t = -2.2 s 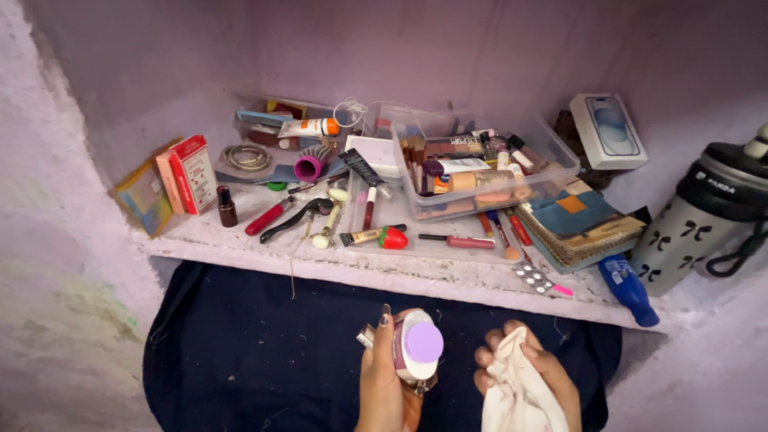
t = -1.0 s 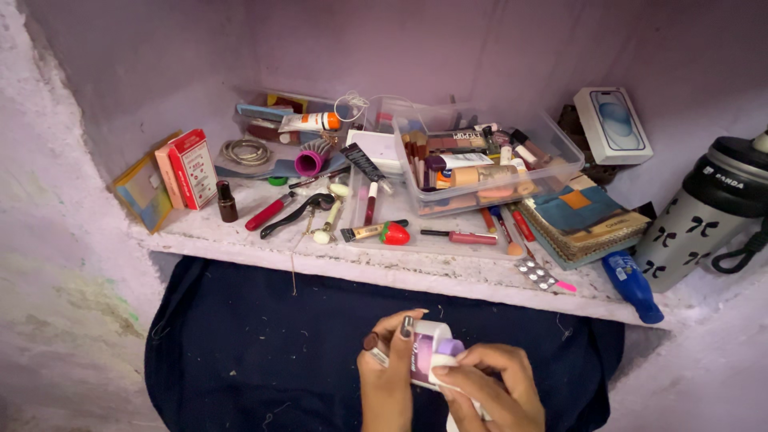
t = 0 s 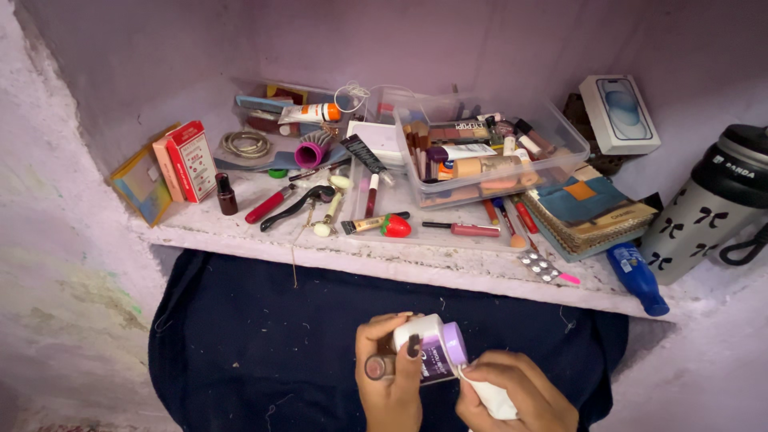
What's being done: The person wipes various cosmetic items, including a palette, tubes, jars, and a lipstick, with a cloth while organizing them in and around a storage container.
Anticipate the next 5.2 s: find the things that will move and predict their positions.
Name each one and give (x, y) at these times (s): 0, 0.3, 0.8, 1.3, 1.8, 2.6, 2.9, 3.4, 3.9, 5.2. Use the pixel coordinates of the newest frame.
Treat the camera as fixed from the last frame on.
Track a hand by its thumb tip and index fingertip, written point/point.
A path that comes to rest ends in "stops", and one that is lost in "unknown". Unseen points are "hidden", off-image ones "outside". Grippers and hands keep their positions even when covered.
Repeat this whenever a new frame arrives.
white bottle with purple cap: (430, 349) (432, 349) (432, 349) (446, 367) (470, 390) (414, 326) (435, 301) (551, 94) (516, 112) (523, 123)
white wiping cloth: (492, 397) (494, 400) (493, 395) (510, 382) (472, 353) (559, 221) (529, 213) stops
small brown and silver lipstick: (378, 367) (388, 376) (387, 371) (387, 335) (399, 399) (356, 333) (381, 311) (445, 241) stops
left hand: (413, 340)/(404, 322) (422, 347)/(406, 326) (421, 346)/(407, 326) (412, 323)/(439, 320) (421, 386)/(444, 353) (374, 310)/(385, 298) (400, 292)/(406, 277) (468, 243)/(463, 215) (471, 251)/(463, 220) (469, 249)/(464, 223)
right hand: (461, 380)/(472, 368) (460, 381)/(474, 367) (457, 378)/(469, 362) (492, 363)/(507, 352) (487, 349)/(458, 339) (594, 182)/(598, 165) (474, 297)/(470, 271) (547, 117)/(557, 70) (523, 124)/(512, 102) (516, 111)/(535, 96)

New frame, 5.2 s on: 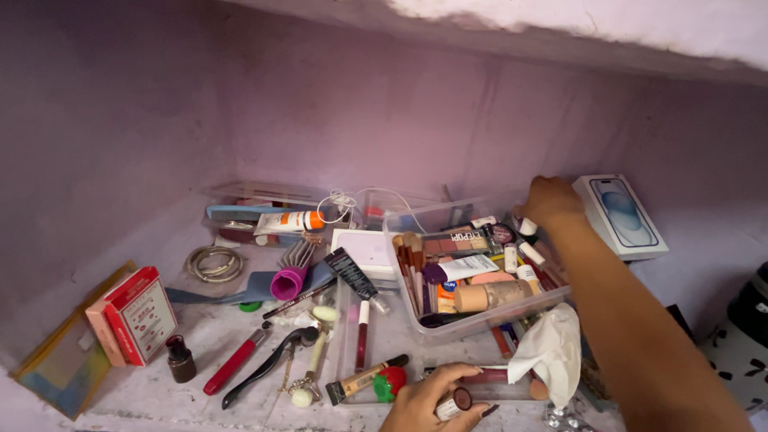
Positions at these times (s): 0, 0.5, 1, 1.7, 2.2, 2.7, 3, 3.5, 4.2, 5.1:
small brown and silver lipstick: (454, 404) (449, 397) (446, 398) (523, 259) hidden hidden hidden hidden hidden hidden
left hand: (483, 412)/(474, 372) (479, 403)/(464, 362) (461, 406)/(445, 329) (468, 395)/(438, 320) (468, 395)/(441, 325) (466, 395)/(444, 328) (467, 393)/(448, 327) (464, 394)/(444, 331) (463, 394)/(446, 333) (478, 416)/(485, 400)
right hand: (517, 211)/(536, 194) (514, 201)/(532, 194) (449, 422)/(434, 396) (516, 275)/(526, 241) (531, 250)/(540, 238) (523, 261)/(526, 240) (522, 255)/(524, 246) (486, 232)/(483, 222) (539, 212)/(540, 197) (563, 227)/(555, 225)

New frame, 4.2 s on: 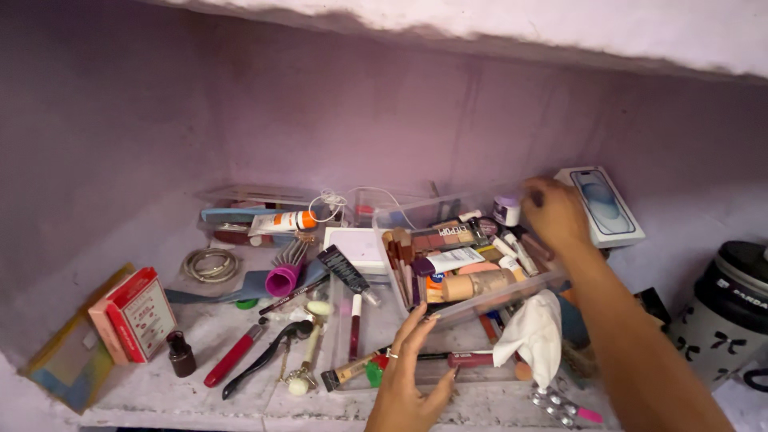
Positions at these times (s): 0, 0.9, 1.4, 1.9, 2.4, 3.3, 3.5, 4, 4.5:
white wiping cloth: (532, 334) (532, 334) (532, 334) (532, 334) (532, 334) (533, 333) (584, 311) (500, 365) outside
clear plastic makeup container: (473, 257) (466, 249) (454, 241) (461, 242) (459, 247) (462, 253) stops
black cosmetic tube: (344, 270) (344, 270) (344, 270) (366, 273) (380, 283) (415, 307) (417, 340) (492, 414) outside
left hand: (451, 373)/(433, 317) (463, 392)/(470, 376) (464, 396)/(476, 386) (349, 266)/(362, 260) (281, 240)/(299, 228) (410, 331)/(415, 317) (414, 354)/(416, 336) (468, 426)/(476, 389) (406, 403)/(417, 401)
right hand: (522, 205)/(523, 191) (546, 220)/(539, 219) (533, 228)/(529, 225) (541, 230)/(538, 222) (536, 232)/(538, 223) (548, 332)/(551, 311) (614, 322)/(620, 308) (488, 365)/(492, 345) outside

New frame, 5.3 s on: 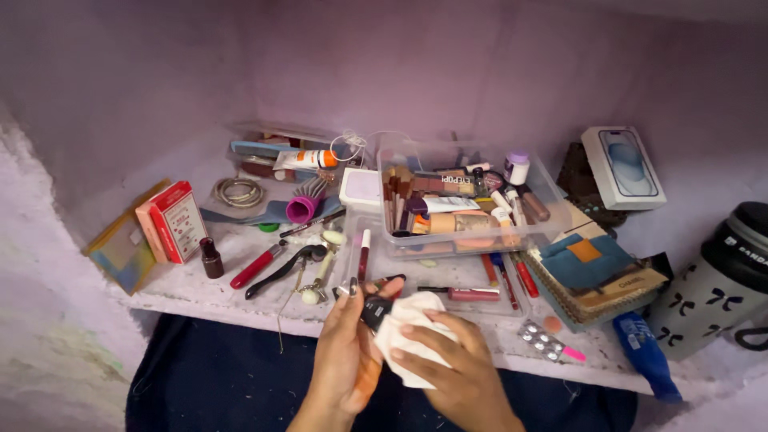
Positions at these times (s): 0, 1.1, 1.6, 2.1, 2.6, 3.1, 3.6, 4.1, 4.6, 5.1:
white wiping cloth: (414, 336) (537, 257) (537, 257) (537, 257) (537, 257) (537, 257) (537, 257) (534, 274) (429, 266) (422, 354)
black cosmetic tube: (376, 312) (473, 195) (426, 160) (414, 169) (433, 168) stops
strawberry-shaped lip balm: (388, 293) (388, 293) (388, 293) (388, 293) (388, 293) (426, 279) (483, 276) stops
beige concealer tube with black cap: (370, 287) (370, 287) (370, 287) (370, 287) (370, 287) (370, 287) (377, 288) (370, 270) (403, 307) (386, 298)
left hand: (352, 289)/(374, 289) (418, 290)/(415, 257) (436, 289)/(424, 244) (434, 288)/(425, 246) (301, 294)/(281, 283) (309, 293)/(298, 268) (344, 302)/(348, 273) (370, 284)/(375, 252) (396, 284)/(405, 261) (370, 279)/(395, 253)
right hand: (411, 368)/(397, 354) (505, 210)/(508, 197) (447, 150)/(447, 141) (430, 167)/(425, 166) (400, 241)/(403, 231) (416, 292)/(413, 266) (387, 299)/(381, 278) (518, 288)/(560, 251) (454, 297)/(457, 260) (444, 346)/(431, 335)

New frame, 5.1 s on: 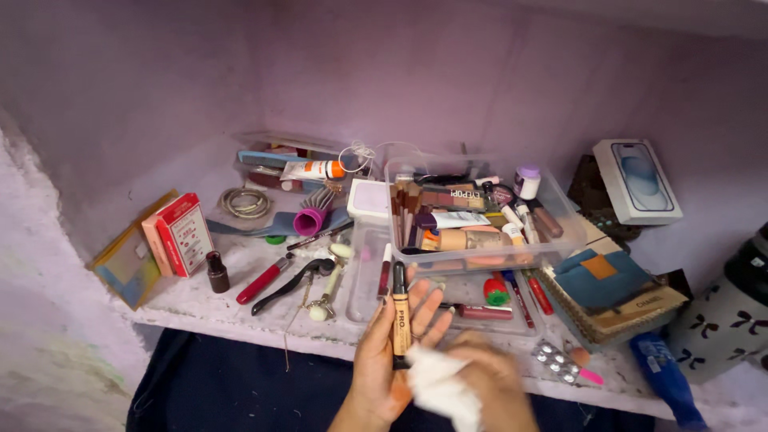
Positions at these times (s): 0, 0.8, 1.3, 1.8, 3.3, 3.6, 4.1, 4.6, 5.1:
white wiping cloth: (442, 384) (462, 369) (431, 410) (468, 379) (487, 382) (535, 379) (527, 390) (513, 401) (520, 407)
beige concealer tube with black cap: (401, 319) (455, 370) (372, 344) hidden (483, 406) (458, 381) (480, 392) (474, 389) (470, 412)
left hand: (385, 299)/(410, 272) (455, 376)/(451, 335) (357, 316)/(371, 287) (428, 363)/(448, 352) (476, 413)/(492, 417) (459, 386)/(467, 355) (477, 404)/(479, 363) (467, 397)/(473, 370) (471, 421)/(472, 383)
right hand: (460, 369)/(446, 356) (468, 354)/(445, 351) (419, 398)/(407, 379) (479, 363)/(464, 327) (510, 400)/(477, 395) (533, 369)/(539, 349) (496, 368)/(501, 359) (490, 379)/(491, 370) (494, 376)/(490, 378)

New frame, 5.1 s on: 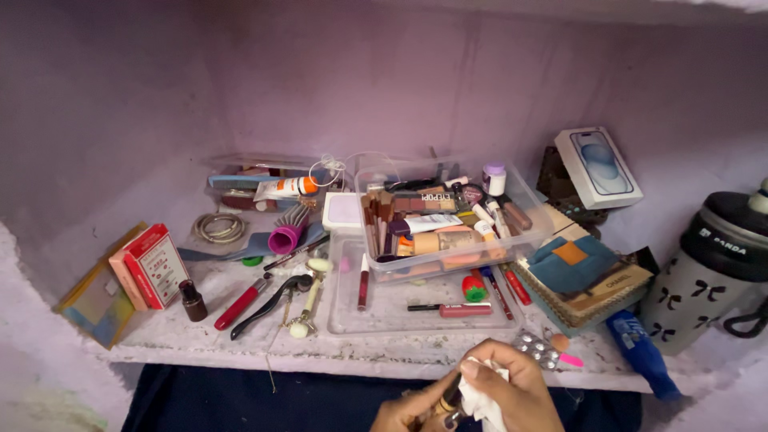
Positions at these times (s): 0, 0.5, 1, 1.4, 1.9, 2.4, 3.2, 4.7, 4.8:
white wiping cloth: (482, 394) (562, 296) (503, 286) (503, 286) (503, 286) (503, 286) (503, 286) (503, 286) (482, 282)
beige concealer tube with black cap: (446, 406) (395, 375) (405, 371) (459, 317) (424, 191) (370, 230) (357, 234) stops
dark red lip gloss with white cap: (362, 282) (362, 282) (362, 282) (362, 282) hidden hidden hidden (376, 310) (377, 311)
left hand: (450, 415)/(450, 377) (385, 365)/(396, 349) (413, 380)/(404, 355) (411, 315)/(411, 297) (383, 281)/(382, 257) (374, 293)/(387, 258) (373, 289)/(383, 254) (356, 300)/(375, 275) (356, 302)/(378, 277)
right hand: (467, 367)/(464, 370) (567, 292)/(599, 269) (421, 394)/(423, 365) (463, 329)/(466, 315) (441, 193)/(439, 181) (381, 224)/(381, 214) (388, 221)/(389, 215) (456, 328)/(476, 305) (502, 298)/(528, 271)

